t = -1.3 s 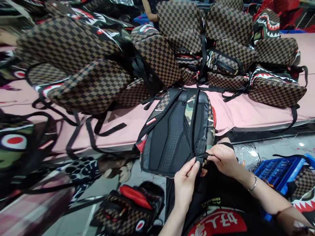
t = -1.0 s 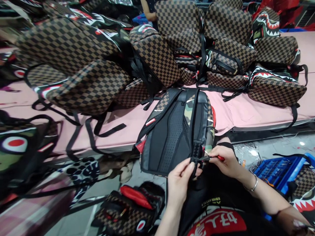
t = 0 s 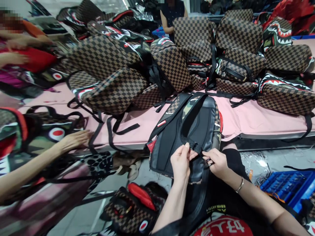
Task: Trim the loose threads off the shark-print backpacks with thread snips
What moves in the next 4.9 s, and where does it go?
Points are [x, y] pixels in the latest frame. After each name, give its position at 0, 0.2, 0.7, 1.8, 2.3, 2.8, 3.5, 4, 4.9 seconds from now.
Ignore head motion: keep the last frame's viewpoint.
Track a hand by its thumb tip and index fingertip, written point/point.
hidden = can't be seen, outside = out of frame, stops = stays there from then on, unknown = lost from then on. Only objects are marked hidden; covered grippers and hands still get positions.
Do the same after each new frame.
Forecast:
red-handled thread snips: [209, 161] [212, 155] [210, 157] [210, 144] [211, 147] [221, 136] [212, 156] [227, 151] [215, 157]
left hand: [189, 145]/[190, 150] [192, 145]/[192, 151] [197, 146]/[197, 150] [206, 158]/[202, 155] [204, 158]/[201, 157] [202, 158]/[200, 156] [202, 157]/[200, 156] [200, 157]/[198, 155] [202, 160]/[200, 158]
right hand: [208, 157]/[202, 154] [210, 153]/[204, 150] [208, 151]/[202, 151] [198, 143]/[206, 150] [198, 146]/[205, 154] [210, 135]/[212, 141] [213, 159]/[212, 157] [225, 148]/[223, 145] [212, 158]/[211, 162]

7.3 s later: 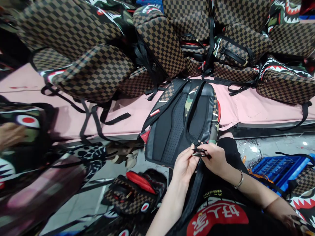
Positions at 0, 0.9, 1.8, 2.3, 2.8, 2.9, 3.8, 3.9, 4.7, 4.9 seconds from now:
checkered shark-print backpack with black padded back: [182, 123] [182, 123] [182, 122] [182, 121] [182, 122] [182, 122] [181, 126] [182, 127] [180, 129] [180, 133]
red-handled thread snips: [202, 153] [203, 151] [206, 145] [210, 148] [204, 146] [204, 146] [221, 146] [221, 146] [211, 154] [208, 153]
left hand: [195, 147]/[196, 144] [198, 148]/[197, 149] [201, 151]/[200, 147] [198, 149]/[197, 145] [199, 149]/[199, 145] [200, 149]/[199, 145] [176, 149]/[178, 144] [150, 147]/[152, 142] [124, 145]/[131, 148] [128, 147]/[137, 152]
right hand: [201, 152]/[198, 151] [203, 150]/[199, 152] [198, 145]/[203, 147] [210, 148]/[207, 145] [209, 149]/[206, 145] [210, 149]/[206, 145] [215, 147]/[214, 143] [215, 147]/[214, 143] [207, 156]/[205, 150] [205, 155]/[202, 148]

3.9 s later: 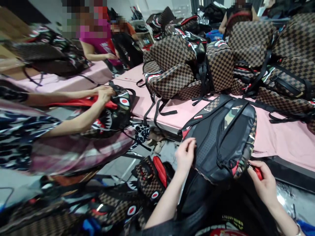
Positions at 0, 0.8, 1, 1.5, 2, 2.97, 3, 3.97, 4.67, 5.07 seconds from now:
checkered shark-print backpack with black padded back: [220, 136] [217, 138] [218, 140] [231, 143] [226, 145] [223, 146] [223, 146] [229, 146] [234, 142] [240, 144]
red-handled thread snips: [256, 170] [243, 174] [242, 171] [209, 159] [206, 157] [204, 155] [204, 154] hidden [208, 158] [221, 156]
left hand: [192, 143]/[193, 140] [173, 134]/[175, 138] [177, 137]/[179, 143] [196, 156]/[196, 160] [193, 153]/[195, 156] [196, 153]/[198, 158] [197, 153]/[198, 158] [186, 145]/[190, 142] [202, 149]/[207, 150] [208, 153]/[204, 141]
right hand: [249, 169]/[249, 164] [238, 173]/[236, 166] [237, 171]/[236, 164] [210, 161]/[212, 158] [207, 159]/[209, 159] stops

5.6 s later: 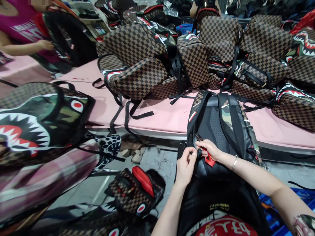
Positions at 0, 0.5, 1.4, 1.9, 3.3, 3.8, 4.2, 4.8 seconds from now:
red-handled thread snips: [205, 152] [209, 153] [201, 160] [202, 160] [209, 158] [211, 152] [211, 158] [208, 154]
left hand: [196, 154]/[196, 153] [201, 158]/[198, 156] [198, 158]/[196, 158] [199, 159]/[197, 158] [203, 156]/[200, 153] stops
right hand: [195, 143]/[200, 150] [197, 145]/[200, 151] [205, 164]/[201, 165] [205, 164]/[200, 163] [202, 152]/[203, 155] [206, 151]/[207, 151] [210, 160]/[209, 156] [214, 158]/[210, 153]

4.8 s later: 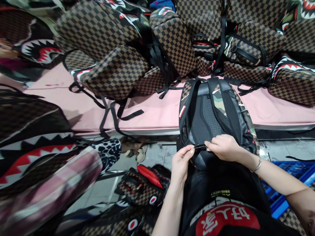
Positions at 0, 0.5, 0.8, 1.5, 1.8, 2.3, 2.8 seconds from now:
red-handled thread snips: [202, 147] [202, 147] [203, 146] [212, 145] [211, 150] [208, 153] [211, 151]
left hand: [195, 150]/[194, 147] [196, 151]/[195, 147] [198, 150]/[197, 147] [198, 151]/[195, 151] [196, 153]/[194, 151] [195, 154]/[193, 151] [184, 150]/[180, 147]
right hand: [209, 149]/[204, 145] [211, 146]/[206, 146] [212, 146]/[208, 146] [209, 148]/[210, 146] [207, 152]/[208, 154] [202, 156]/[202, 155] [206, 155]/[206, 153]

